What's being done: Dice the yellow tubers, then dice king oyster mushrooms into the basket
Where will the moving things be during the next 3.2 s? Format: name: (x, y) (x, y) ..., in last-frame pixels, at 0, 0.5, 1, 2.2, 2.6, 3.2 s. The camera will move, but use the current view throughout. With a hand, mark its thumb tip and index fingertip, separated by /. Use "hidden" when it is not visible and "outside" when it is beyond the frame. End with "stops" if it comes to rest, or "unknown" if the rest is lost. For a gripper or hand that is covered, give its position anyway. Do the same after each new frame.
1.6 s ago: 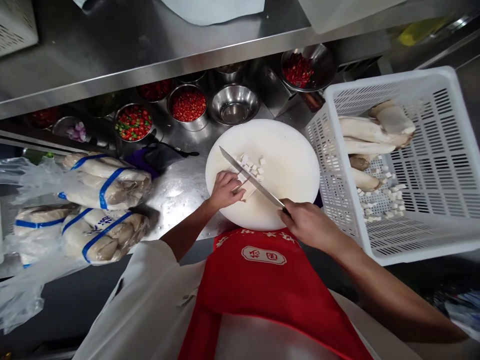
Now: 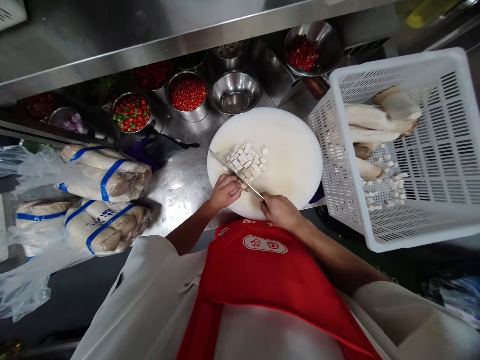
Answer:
black-handled steel cleaver: (238, 175) (270, 168) (261, 179) (271, 185) (355, 191) outside
bunch of cut mushroom pieces: (246, 165) (241, 172) (262, 175) (270, 156) (385, 148) hidden
left hand: (242, 190)/(241, 189) (231, 170)/(231, 169) (258, 165)/(257, 157) (268, 168)/(263, 156) (385, 167)/(378, 145) (270, 126)/(267, 117)
right hand: (265, 204)/(265, 204) (278, 209)/(283, 213) (276, 237)/(267, 202) (265, 217)/(265, 212) (344, 229)/(336, 221) (412, 228)/(406, 234)

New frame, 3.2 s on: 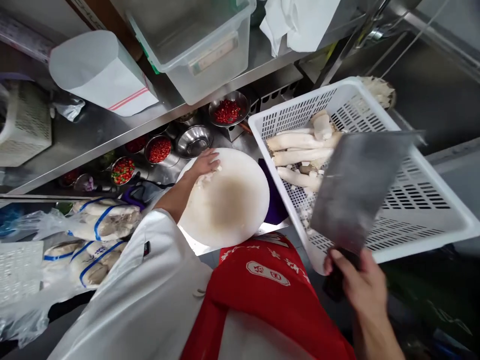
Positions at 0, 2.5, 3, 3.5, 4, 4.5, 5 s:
black-handled steel cleaver: (359, 195) hidden hidden (373, 190) (217, 200) (210, 196) (211, 199)
long king oyster mushroom: (299, 179) (201, 197) (209, 199) (196, 197) (198, 209) (206, 201) (211, 195)
left hand: (219, 162)/(219, 155) (209, 182)/(202, 181) (290, 184)/(287, 175) (202, 192)/(189, 189) (205, 203)/(203, 197) (213, 205)/(209, 198) (215, 206)/(207, 201)

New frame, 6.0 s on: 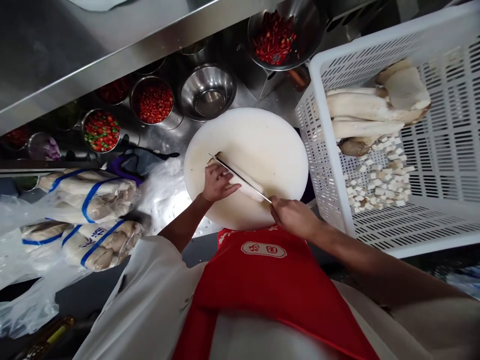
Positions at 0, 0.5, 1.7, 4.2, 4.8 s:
black-handled steel cleaver: (241, 179) (254, 183) (223, 168) (255, 178) (250, 187)
long king oyster mushroom: (239, 183) (238, 183) (232, 181) (226, 209) (230, 208)
left hand: (240, 186)/(230, 178) (238, 187)/(229, 177) (241, 192)/(228, 178) (235, 210)/(245, 194) (214, 196)/(217, 174)
right hand: (275, 208)/(274, 208) (284, 217)/(283, 214) (248, 196)/(249, 189) (282, 216)/(274, 196) (274, 222)/(265, 202)

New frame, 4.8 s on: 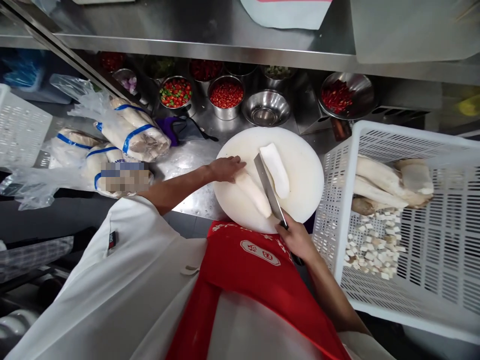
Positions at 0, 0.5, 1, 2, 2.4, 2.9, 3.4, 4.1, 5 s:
black-handled steel cleaver: (269, 188) (267, 191) (254, 185) (257, 194) (254, 190) (243, 177) (246, 180) (253, 198) (315, 198)
long king oyster mushroom: (251, 191) (251, 193) (252, 194) (252, 194) (250, 192) (247, 188) (247, 189) (249, 192) (264, 188)
left hand: (234, 182)/(246, 166) (241, 190)/(245, 181) (246, 196)/(246, 186) (247, 200)/(246, 186) (246, 199)/(243, 188) (245, 196)/(243, 188) (254, 212)/(252, 202) (251, 211)/(249, 201) (269, 184)/(272, 182)
right hand: (278, 225)/(275, 207) (279, 226)/(278, 217) (272, 222)/(269, 217) (275, 231)/(274, 230) (271, 228)/(270, 226) (260, 211)/(260, 211) (264, 213)/(264, 212) (270, 239)/(268, 235) (312, 236)/(309, 239)

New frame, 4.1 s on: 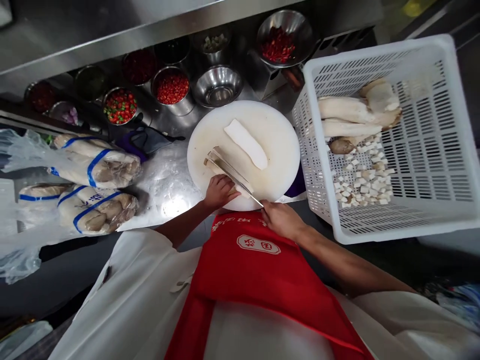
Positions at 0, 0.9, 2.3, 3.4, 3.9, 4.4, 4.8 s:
black-handled steel cleaver: (235, 180) (292, 157) (252, 153) (249, 161) (282, 151) (287, 178) (259, 160)
long king oyster mushroom: (231, 176) (243, 166) (238, 169) (240, 170) (241, 165) (231, 158) (228, 162)
left hand: (239, 193)/(235, 184) (246, 161)/(248, 157) (239, 160)/(238, 154) (239, 159)/(237, 155) (247, 159)/(251, 149) (231, 174)/(229, 147) (201, 147)/(205, 144)
right hand: (264, 212)/(262, 210) (299, 195)/(299, 198) (270, 185)/(269, 185) (266, 193)/(265, 193) (285, 197)/(281, 193) (289, 215)/(285, 210) (272, 191)/(270, 180)

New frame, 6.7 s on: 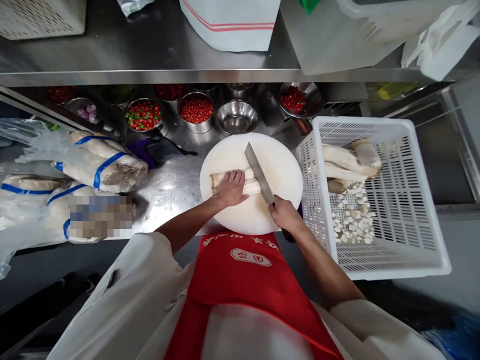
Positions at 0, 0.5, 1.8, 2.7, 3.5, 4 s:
black-handled steel cleaver: (259, 175) (262, 181) (256, 187) (245, 176) (240, 173) (237, 177)
left hand: (249, 195)/(245, 173) (245, 198)/(239, 173) (241, 195)/(242, 190) (240, 191)/(241, 188) (235, 195)/(237, 191) (234, 194)/(235, 192)
right hand: (272, 204)/(271, 205) (275, 214)/(275, 218) (268, 221)/(269, 226) (255, 209)/(256, 210) (247, 206)/(249, 206) (245, 210)/(247, 212)

